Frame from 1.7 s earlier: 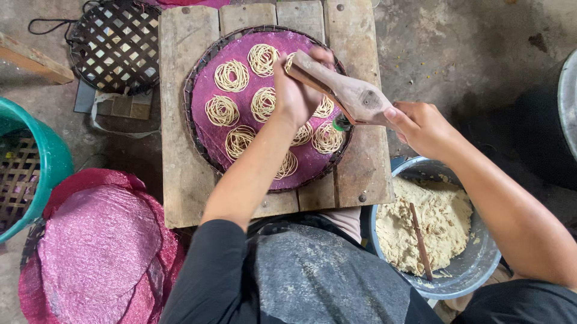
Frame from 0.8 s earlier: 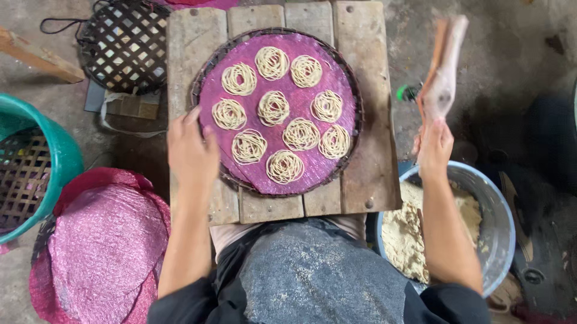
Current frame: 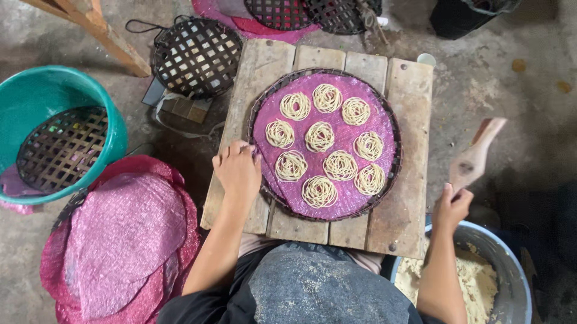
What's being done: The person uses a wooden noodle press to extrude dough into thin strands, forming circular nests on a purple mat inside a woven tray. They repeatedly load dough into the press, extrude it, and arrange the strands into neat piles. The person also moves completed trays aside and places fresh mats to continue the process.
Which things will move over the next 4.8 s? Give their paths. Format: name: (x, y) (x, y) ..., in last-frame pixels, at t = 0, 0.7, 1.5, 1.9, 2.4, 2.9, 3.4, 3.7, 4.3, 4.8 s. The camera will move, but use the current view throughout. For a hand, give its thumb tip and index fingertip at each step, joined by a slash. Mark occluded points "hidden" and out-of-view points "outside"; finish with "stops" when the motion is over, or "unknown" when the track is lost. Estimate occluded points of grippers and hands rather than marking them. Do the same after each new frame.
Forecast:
wooden noodle press: (467, 167) (401, 88) (402, 83) stops
round woven tray: (325, 144) (326, 145) (324, 140) (323, 139) (308, 155) (274, 98) (63, 177) (5, 269) outside (146, 134)
purple mat with ten noodle nests: (325, 146) (325, 146) (328, 141) (325, 139) (297, 145) (273, 78) (56, 175) (6, 280) (3, 293) (3, 293)
left hand: (259, 157)/(253, 150) (264, 163)/(254, 155) (268, 145)/(255, 131) (260, 137)/(254, 125) (209, 115)/(197, 100) (246, 195)/(233, 162) (86, 251)/(90, 232) (14, 302)/(15, 284) outside (155, 206)/(135, 188)
right hand: (448, 176)/(456, 183) (409, 108)/(430, 97) (404, 179)/(414, 166) (398, 165)/(403, 162) (369, 184)/(378, 156) (325, 166)/(351, 137) (302, 164)/(309, 137) (337, 155)/(348, 137) (353, 153)/(362, 136) (328, 170)/(333, 146)

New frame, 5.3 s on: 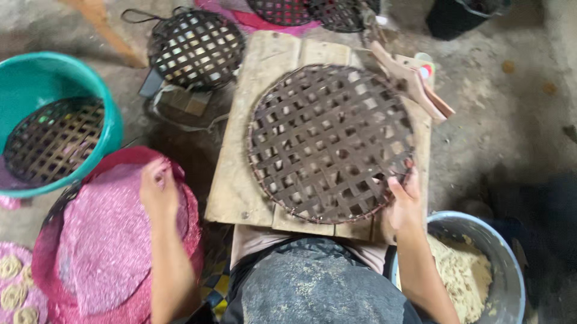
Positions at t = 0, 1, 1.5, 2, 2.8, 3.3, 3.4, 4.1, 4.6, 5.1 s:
wooden noodle press: (408, 85) (455, 114) (396, 199) outside (441, 246) (451, 242) (448, 240) (462, 249) (472, 270) (475, 259)
round woven tray: (331, 144) (336, 164) stops
round purple mat: (117, 234) (297, 131) (323, 145) (309, 156) stops
thin wooden spatula: hidden hidden (456, 301) (456, 301) (445, 311) (470, 323) outside outside outside outside
left hand: (165, 164)/(150, 161) (343, 170)/(355, 160) (394, 229)/(419, 175) (417, 297)/(433, 304) (450, 268)/(460, 258) (458, 263)/(466, 250) (456, 260)/(463, 247) (483, 270)/(497, 260) (487, 302)/(495, 285) (490, 290)/(498, 275)
right hand: (391, 182)/(406, 160) (439, 155)/(443, 143) (426, 232)/(422, 216) outside (442, 323)/(451, 322) (478, 256)/(491, 240) (472, 251)/(491, 233) outside outside outside

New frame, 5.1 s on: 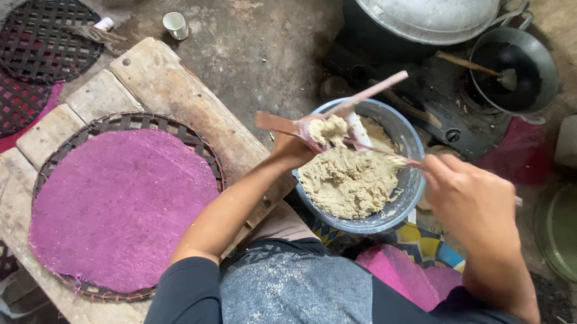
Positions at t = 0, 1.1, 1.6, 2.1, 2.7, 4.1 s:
wooden noodle press: (326, 126) (335, 141) (330, 139) (323, 121) (316, 100) (126, 227)
thin wooden spatula: (410, 162) (408, 168) (408, 164) (383, 147) (338, 145) (253, 224)
left hand: (337, 147)/(336, 127) (345, 158)/(348, 130) (338, 155)/(343, 125) (333, 132)/(327, 106) (320, 107)/(290, 60) (174, 224)/(156, 201)
right hand: (423, 171)/(427, 170) (429, 180)/(427, 176) (424, 176)/(418, 168) (392, 162)/(389, 151) (339, 159)/(339, 136) (103, 226)/(64, 192)

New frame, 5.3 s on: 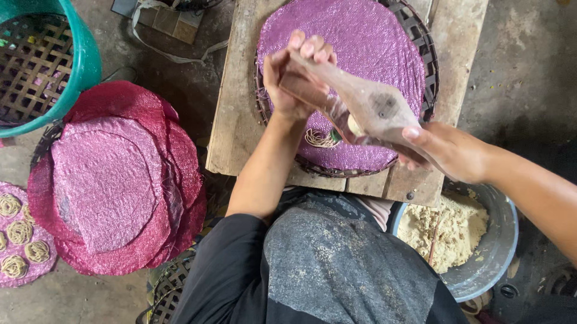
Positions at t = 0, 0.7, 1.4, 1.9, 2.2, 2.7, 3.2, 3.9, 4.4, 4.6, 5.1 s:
wooden noodle press: (370, 108) (375, 99) (471, 117) outside outside outside (441, 164) (347, 122) (359, 116) (360, 103) (372, 94)
small nest of dough strands: (320, 138) (320, 138) (333, 141) hidden hidden hidden hidden hidden hidden hidden hidden
left hand: (275, 47)/(292, 50) (288, 33)/(333, 45) (325, 144)/(335, 131) (509, 240)/(549, 219) (569, 284)/outside (531, 239)/(570, 241) (408, 127)/(462, 52) (247, 65)/(276, 74) (254, 61)/(286, 68) (255, 33)/(299, 41) (303, 111)/(298, 82)
right hand: (406, 129)/(407, 162) (417, 127)/(404, 154) (512, 167)/(419, 151) outside/(530, 292) (518, 263)/(511, 271) (500, 236)/(497, 251) (512, 196)/(429, 176) (378, 136)/(398, 172) (389, 131)/(407, 166) (393, 120)/(402, 149) (404, 118)/(399, 130)

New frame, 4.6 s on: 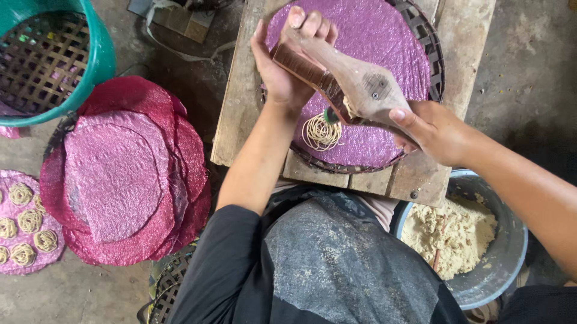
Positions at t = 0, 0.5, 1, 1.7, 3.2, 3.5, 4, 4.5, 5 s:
wooden noodle press: (362, 90) (375, 84) (338, 50) (337, 50) outside outside outside outside (363, 78)
left hand: (259, 19)/(302, 27) (305, 99)/(302, 73) outside outside/(255, 9) outside outside outside (286, 12)/outside (368, 107)/(377, 99)
right hand: (396, 108)/(405, 140) (406, 107)/(402, 123) (377, 65)/(389, 105) (366, 60)/(393, 98) (350, 4)/(360, 49) outside/(369, 18) outside/(380, 16) outside/(380, 5) (412, 122)/(434, 60)

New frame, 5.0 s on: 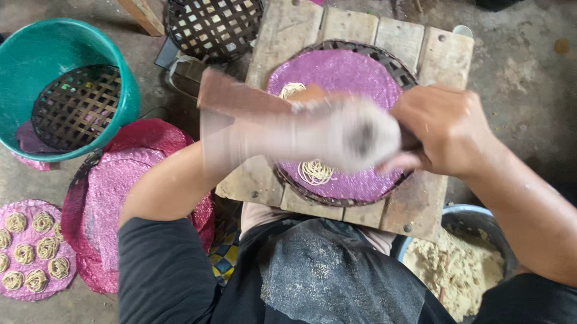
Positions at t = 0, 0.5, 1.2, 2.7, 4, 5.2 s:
wooden noodle press: (343, 133) (381, 219) (392, 166) (406, 198) (503, 257) (492, 304)
thin wooden spatula: (444, 283) (444, 283) hidden (433, 300) (428, 281) outside
left hand: (347, 155)/(354, 149) (338, 193)/(348, 184) (379, 192)/(387, 174) (402, 222)/(417, 189) (501, 270)/(517, 250) (475, 319)/(504, 305)
right hand: (381, 167)/(398, 119) (453, 260)/(444, 248) (463, 223)/(501, 198) (427, 310)/(426, 310) (424, 280)/(424, 272) outside

